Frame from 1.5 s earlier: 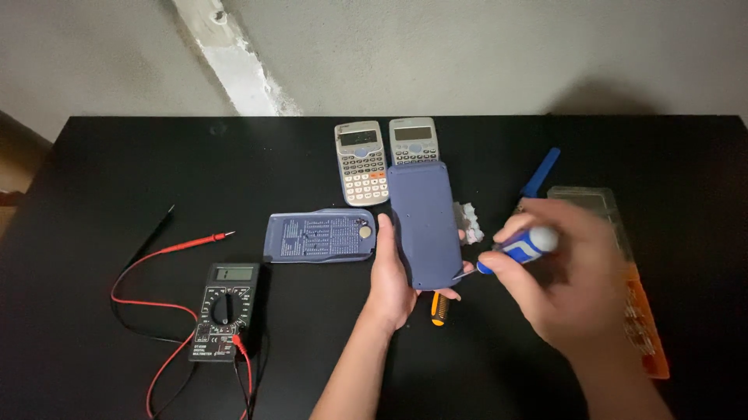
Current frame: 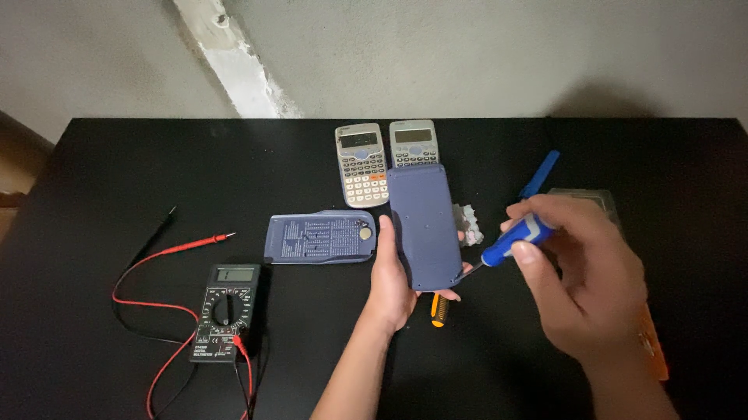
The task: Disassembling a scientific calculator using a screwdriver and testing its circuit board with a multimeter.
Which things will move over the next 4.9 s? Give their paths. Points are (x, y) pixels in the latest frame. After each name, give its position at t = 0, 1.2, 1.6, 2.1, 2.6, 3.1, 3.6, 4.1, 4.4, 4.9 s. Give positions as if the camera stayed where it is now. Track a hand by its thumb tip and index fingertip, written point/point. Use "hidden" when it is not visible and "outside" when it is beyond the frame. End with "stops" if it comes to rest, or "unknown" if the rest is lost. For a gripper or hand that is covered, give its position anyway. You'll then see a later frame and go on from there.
scientific calculator body with green circuit board: (424, 228) (430, 384) (430, 372) (436, 373) (435, 378) (434, 372) stops
blue calculator back panel: (424, 228) (430, 384) (430, 372) (436, 373) (435, 378) (434, 372) stops
blue and grey screwdriver: (505, 246) (369, 195) (363, 190) (339, 290) (358, 285) (354, 252) (364, 243) (377, 216) (382, 216) (385, 237)
left hand: (382, 219)/(441, 211) (418, 363)/(448, 350) (418, 359)/(443, 339) (420, 355)/(441, 337) stops
right hand: (518, 252)/(536, 205) (385, 183)/(393, 148) (372, 178)/(380, 137) (357, 302)/(318, 288) (387, 303)/(359, 288) (373, 260)/(365, 228) (381, 236)/(383, 212) (396, 190)/(406, 197) (406, 190)/(414, 199) (409, 245)/(407, 232)

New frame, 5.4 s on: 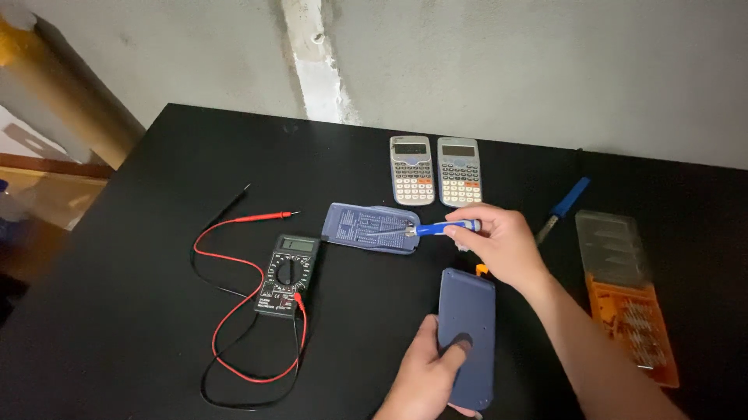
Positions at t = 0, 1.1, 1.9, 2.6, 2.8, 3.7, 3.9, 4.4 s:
scientific calculator body with green circuit board: (467, 337) (498, 357) (489, 366) (489, 366) (489, 366) (488, 365) (472, 351) (469, 347)
blue calculator back panel: (467, 337) (498, 357) (489, 366) (489, 366) (489, 366) (488, 365) (472, 351) (469, 347)
blue and grey screwdriver: (429, 230) (423, 233) (426, 224) (454, 217) (487, 215) (519, 253) (536, 263) (545, 271)
orange and black screwdriver: (483, 270) (483, 270) (483, 270) (483, 270) (483, 270) (511, 248) (540, 269) (575, 293)
left hand: (463, 345)/(463, 333) (499, 406)/(450, 349) (367, 244)/(364, 215) (361, 233)/(365, 225) (361, 233)/(365, 226) outside/(508, 366) outside/(495, 350) outside/(490, 338)
right hand: (452, 234)/(448, 220) (446, 233)/(436, 225) (450, 227)/(439, 219) (482, 225)/(474, 215) (517, 216)/(497, 206) (521, 269)/(535, 264) (541, 287)/(557, 290) (550, 292)/(557, 291)

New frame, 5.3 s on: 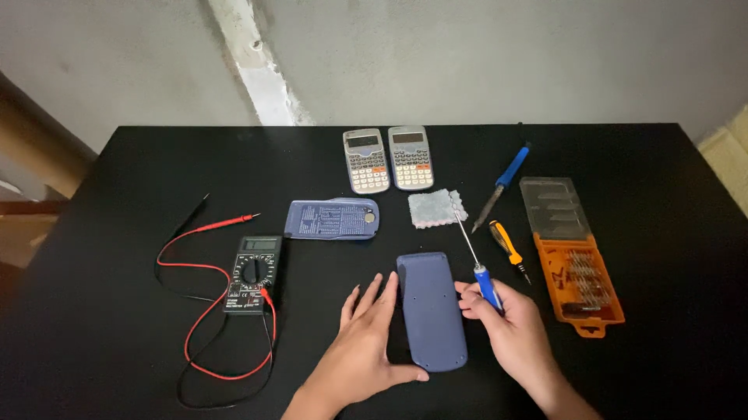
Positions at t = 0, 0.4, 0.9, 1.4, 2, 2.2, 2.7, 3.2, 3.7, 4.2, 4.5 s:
blue calculator back panel: (431, 312) (431, 312) (439, 305) (421, 305) (390, 307) (380, 310) (367, 318) (370, 309) (364, 310) (345, 311) (343, 311)
blue and grey screwdriver: (484, 278) (483, 279) (488, 268) (466, 266) (495, 261) (500, 273) (496, 286) stops
left hand: (422, 385)/(395, 280) (422, 386)/(395, 278) (429, 385)/(401, 271) (436, 357)/(401, 271) (360, 314)/(386, 278) (348, 322)/(372, 294) (348, 329)/(354, 299) (353, 336)/(352, 306) (346, 341)/(344, 314) (324, 341)/(322, 317) (320, 339)/(320, 314)
right hand: (470, 298)/(462, 301) (470, 298)/(462, 301) (468, 293)/(463, 286) (438, 302)/(437, 289) (503, 276)/(490, 278) (503, 291)/(506, 293) (497, 304)/(508, 288) stops

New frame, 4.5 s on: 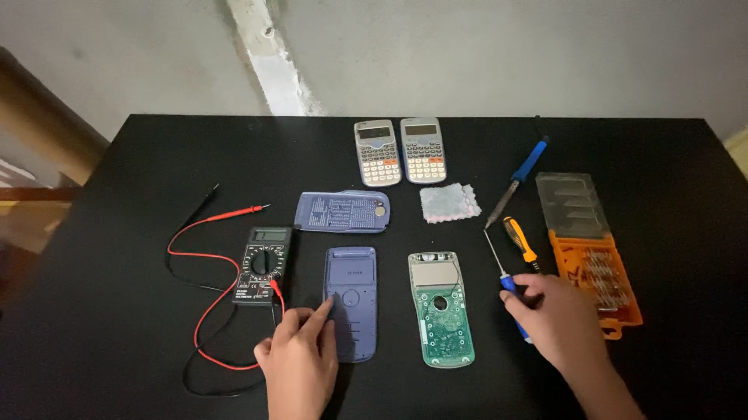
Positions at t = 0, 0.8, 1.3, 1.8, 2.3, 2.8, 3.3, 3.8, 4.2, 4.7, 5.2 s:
left hand: (329, 331)/(329, 306) (439, 377)/(407, 317) (429, 375)/(410, 315) (429, 376)/(410, 316) (429, 375)/(409, 316) (431, 376)/(410, 318) (430, 375)/(410, 313) (431, 374)/(409, 314) (430, 377)/(407, 314) (411, 302)/(405, 259) (413, 304)/(407, 262)
right hand: (506, 300)/(519, 287) (483, 311)/(477, 293) (473, 319)/(467, 296) (463, 321)/(455, 298) (432, 314)/(423, 308) (456, 277)/(451, 266) (463, 297)/(459, 284) (483, 307)/(469, 295) (467, 269)/(459, 259) (465, 273)/(465, 263) (450, 267)/(445, 255)

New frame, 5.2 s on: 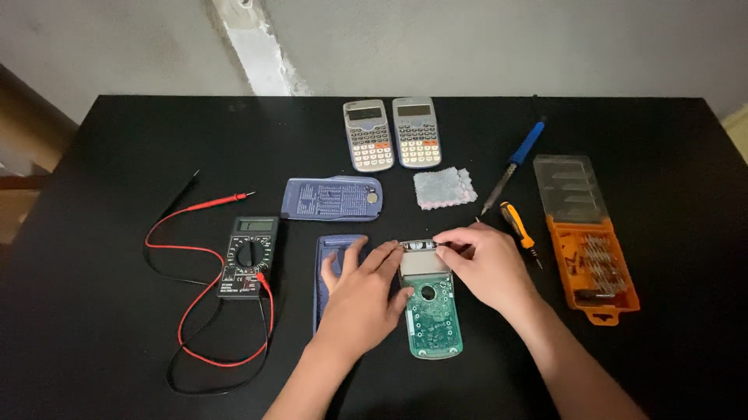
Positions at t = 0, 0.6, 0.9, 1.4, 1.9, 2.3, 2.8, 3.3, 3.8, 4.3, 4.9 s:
red multimeter probe: (221, 201) (221, 201) (221, 201) (221, 201) (221, 201) (221, 201) (221, 201) (221, 201) (235, 196) (366, 187) (478, 260)
black multimeter probe: (182, 191) (182, 191) (182, 191) (182, 191) (182, 191) (182, 191) (193, 194) (185, 191) (218, 198) (283, 221) (405, 264)
left hand: (406, 293)/(401, 250) (408, 291)/(402, 246) (405, 290)/(401, 248) (399, 288)/(402, 248) (397, 286)/(402, 245) (333, 260)/(333, 229) (186, 215)/(180, 199) (184, 204)/(183, 203) (225, 206)/(224, 198) (351, 217)/(360, 218) (405, 283)/(424, 259)
right hand: (444, 254)/(439, 242) (443, 246)/(439, 240) (487, 240)/(491, 227) (507, 278)/(518, 273) (515, 179)/(530, 182) (519, 188)/(531, 175) (383, 273)/(380, 254) (412, 279)/(408, 262) (430, 280)/(424, 264) (419, 281)/(408, 258) (460, 300)/(477, 282)

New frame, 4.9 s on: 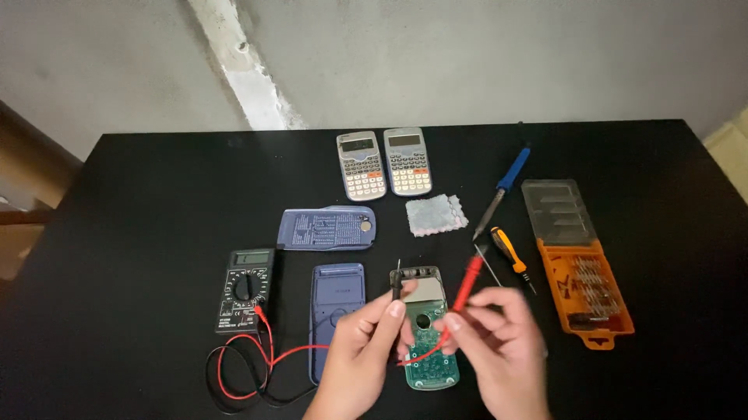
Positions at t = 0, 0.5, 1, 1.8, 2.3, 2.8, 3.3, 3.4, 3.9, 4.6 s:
blue calculator back panel: (338, 317) (338, 317) (338, 317) (338, 317) (338, 317) (338, 317) (338, 317) (338, 317) (338, 317) (346, 273)
red multimeter probe: (466, 286) (546, 322) (670, 320) (482, 317) (485, 338) (472, 340) (492, 338) (473, 348) (471, 347) (489, 342)
black multimeter probe: (396, 292) (352, 278) (262, 283) (400, 313) (396, 319) (399, 327) (407, 328) (412, 333) (436, 336) (454, 336)
left hand: (398, 309)/(417, 285) (365, 299)/(371, 276) (257, 287)/(252, 259) (395, 326)/(404, 314) (386, 334)/(392, 322) (390, 346)/(397, 331) (409, 362)/(401, 342) (418, 363)/(408, 343) (384, 357)/(388, 310) (369, 299)/(305, 250)
right hand: (454, 325)/(470, 306) (517, 355)/(507, 331) (625, 334)/(628, 316) (476, 330)/(471, 309) (476, 342)/(486, 339) (475, 344)/(473, 340) (472, 377)/(473, 372) (443, 394)/(459, 388) (439, 371)/(472, 384) (456, 369)/(488, 383)

